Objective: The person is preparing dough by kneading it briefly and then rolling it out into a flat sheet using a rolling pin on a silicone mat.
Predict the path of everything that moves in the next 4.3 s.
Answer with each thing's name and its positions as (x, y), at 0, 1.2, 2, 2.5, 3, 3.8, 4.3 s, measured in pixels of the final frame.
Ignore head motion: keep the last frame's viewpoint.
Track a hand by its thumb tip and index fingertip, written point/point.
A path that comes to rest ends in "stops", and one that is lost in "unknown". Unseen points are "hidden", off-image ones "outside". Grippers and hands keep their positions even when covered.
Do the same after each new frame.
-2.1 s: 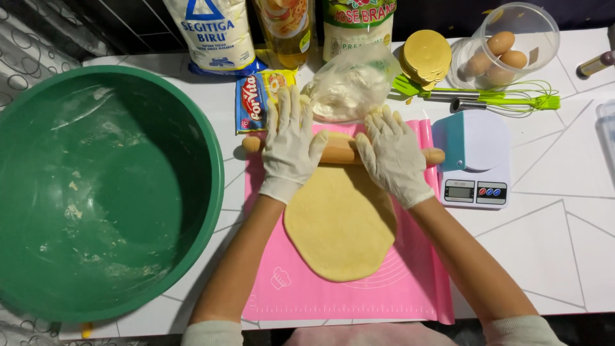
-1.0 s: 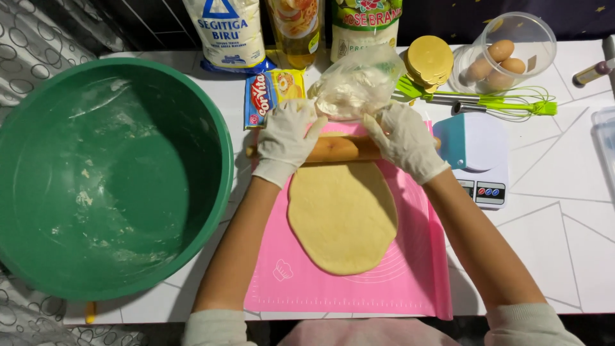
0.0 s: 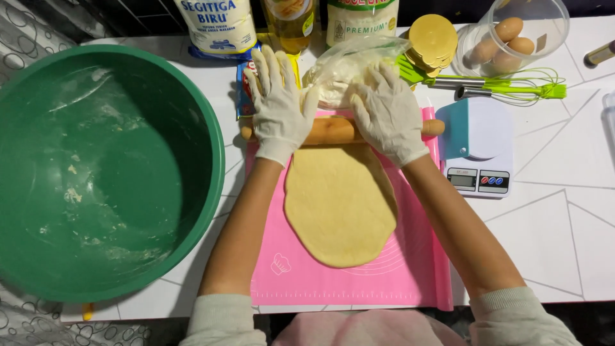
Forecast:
wooden rolling pin: (341, 131) (346, 194) (348, 224) (350, 251) (348, 240) (346, 223) (349, 227)
sheet of pale yellow dough: (339, 195) (340, 208) (342, 201) (338, 200) (339, 203) (339, 201) (340, 195)
left hand: (314, 91)/(283, 57) (319, 192)/(303, 164) (320, 194)/(303, 158) (332, 237)/(312, 191) (327, 217)/(302, 175) (313, 182)/(292, 148) (325, 210)/(313, 174)
right hand: (353, 101)/(356, 91) (366, 208)/(371, 166) (381, 184)/(384, 172) (360, 236)/(381, 188) (357, 213)/(372, 169) (365, 184)/(374, 150) (374, 213)/(374, 180)

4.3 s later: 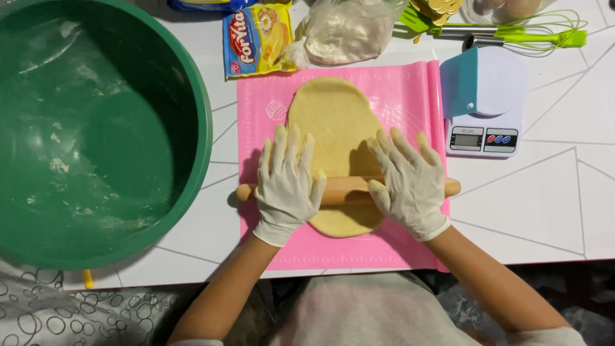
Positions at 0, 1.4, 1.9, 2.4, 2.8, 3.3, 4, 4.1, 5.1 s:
wooden rolling pin: (348, 190) (346, 134) (342, 93) (346, 124) (340, 85) (341, 93) (343, 125) (343, 125) (348, 204)
left hand: (322, 172)/(309, 134) (318, 126)/(304, 83) (303, 48)/(288, 14) (319, 132)/(309, 104) (310, 58)/(295, 19) (316, 77)/(299, 36) (320, 79)/(306, 54) (324, 83)/(310, 45) (333, 165)/(307, 124)
right hand: (374, 177)/(374, 142) (358, 134)/(371, 90) (360, 56)/(376, 75) (361, 123)/(368, 95) (356, 55)/(376, 76) (348, 84)/(355, 55) (358, 74)/(370, 77) (351, 80)/(362, 68) (352, 156)/(362, 123)

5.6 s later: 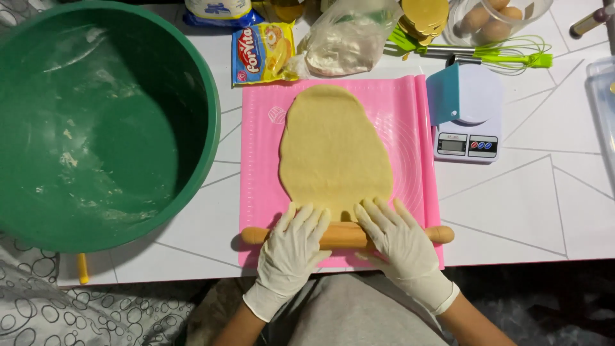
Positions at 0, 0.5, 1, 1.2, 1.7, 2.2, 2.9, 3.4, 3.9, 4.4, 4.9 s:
wooden rolling pin: (347, 235) (522, 127) (555, 154) (553, 151) (547, 159) stops
sheet of pale yellow dough: (334, 161) (337, 163) (337, 163) (337, 163) (337, 163) (337, 163) (336, 166) (335, 168) (335, 171) (335, 172) (333, 183)
left hand: (332, 253)/(327, 208) (309, 199)/(288, 158) (303, 156)/(280, 121) (306, 144)/(285, 109) (304, 140)/(280, 104) (311, 112)/(296, 78) (330, 106)/(321, 89) (322, 91)/(312, 91) (297, 93)/(292, 79) (294, 99)/(275, 78) (286, 93)/(266, 91)
right hand: (362, 245)/(358, 203) (512, 174)/(552, 140) (539, 172)/(566, 178) (549, 169)/(572, 177) (588, 137)/(599, 136) (516, 113)/(508, 139) (366, 140)/(377, 138) (335, 116)/(336, 97) (338, 123)/(324, 92) (329, 128)/(317, 112) (345, 159)/(320, 134)

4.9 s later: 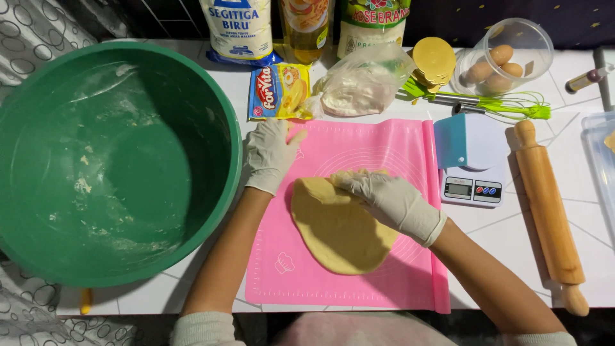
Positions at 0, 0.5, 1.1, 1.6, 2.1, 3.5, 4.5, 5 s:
sheet of pale yellow dough: (343, 221) (344, 224) (345, 225) (346, 232) (348, 240) (370, 248) (376, 235) (371, 225)
left hand: (304, 134)/(284, 131) (301, 130)/(278, 128) (277, 122)/(270, 131) (275, 120)/(268, 126) (308, 204)/(316, 188) (338, 275)/(337, 243) (344, 260)/(336, 247) (345, 250)/(335, 219)
right hand: (357, 200)/(335, 176) (358, 209)/(340, 192) (362, 204)/(338, 188) (382, 238)/(350, 229) (388, 241)/(371, 239) (411, 236)/(394, 227) (404, 210)/(377, 200) (384, 190)/(359, 178)

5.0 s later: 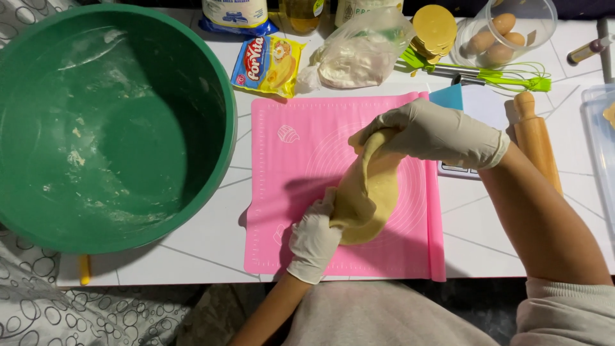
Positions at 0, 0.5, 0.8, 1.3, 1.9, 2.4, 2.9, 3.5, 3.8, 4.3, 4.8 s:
sheet of pale yellow dough: (368, 192) (395, 203) (417, 209) (424, 203) (379, 180) (341, 168) (340, 162) (339, 161) (335, 154) stops
pink silicone baking mat: (343, 186) (344, 184) (345, 185) (341, 189) (346, 192) (346, 192) (343, 184) (351, 183) (353, 172) (348, 177) (349, 177)
left hand: (342, 219)/(332, 189) (352, 249)/(361, 216) (364, 261)/(376, 229) (365, 239)/(373, 200) (314, 176)/(331, 168) (331, 123)/(323, 124) (279, 120)/(254, 110) (269, 97)/(262, 108) (258, 97)/(251, 101) (278, 215)/(254, 212) (279, 220)/(253, 208)
right hand: (381, 151)/(355, 140) (489, 131)/(423, 141) (463, 169)/(430, 152) (520, 162)/(490, 145) (462, 154)/(447, 159) (397, 160)/(394, 147) (428, 143)/(432, 140) (446, 120)/(440, 125) (457, 116)/(453, 123) (399, 202)/(406, 195) (402, 209)/(405, 202)

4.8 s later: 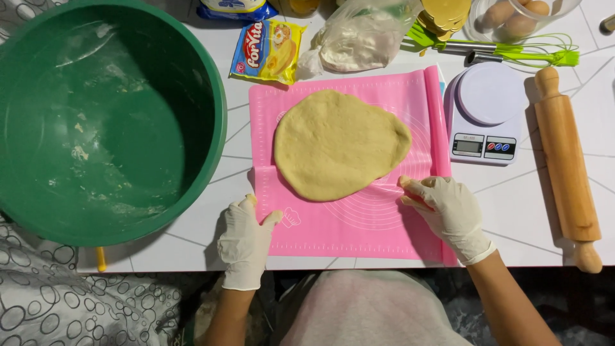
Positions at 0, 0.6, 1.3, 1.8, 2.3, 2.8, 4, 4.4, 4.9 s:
wooden rolling pin: (567, 167) (567, 167) (567, 167) (567, 167) (567, 167) (567, 167) (564, 163) (521, 153) (336, 170)
pink silicone baking mat: (351, 167) (352, 167) (344, 173) (345, 176) stops
left hand: (280, 211)/(255, 200) (269, 221)/(257, 223) (274, 251)/(249, 256) (275, 252)/(273, 240) (252, 264)/(255, 254) (285, 204)/(267, 175) (269, 147)/(273, 121) (257, 169)/(262, 138) (312, 162)/(294, 132)
right hand: (406, 200)/(410, 193) (412, 196)/(417, 193) (379, 252)/(388, 249) (316, 211)/(303, 177) (320, 184)/(312, 172) (400, 177)/(416, 193) (539, 169)/(571, 172) (492, 169)/(518, 135) (350, 179)/(356, 138)

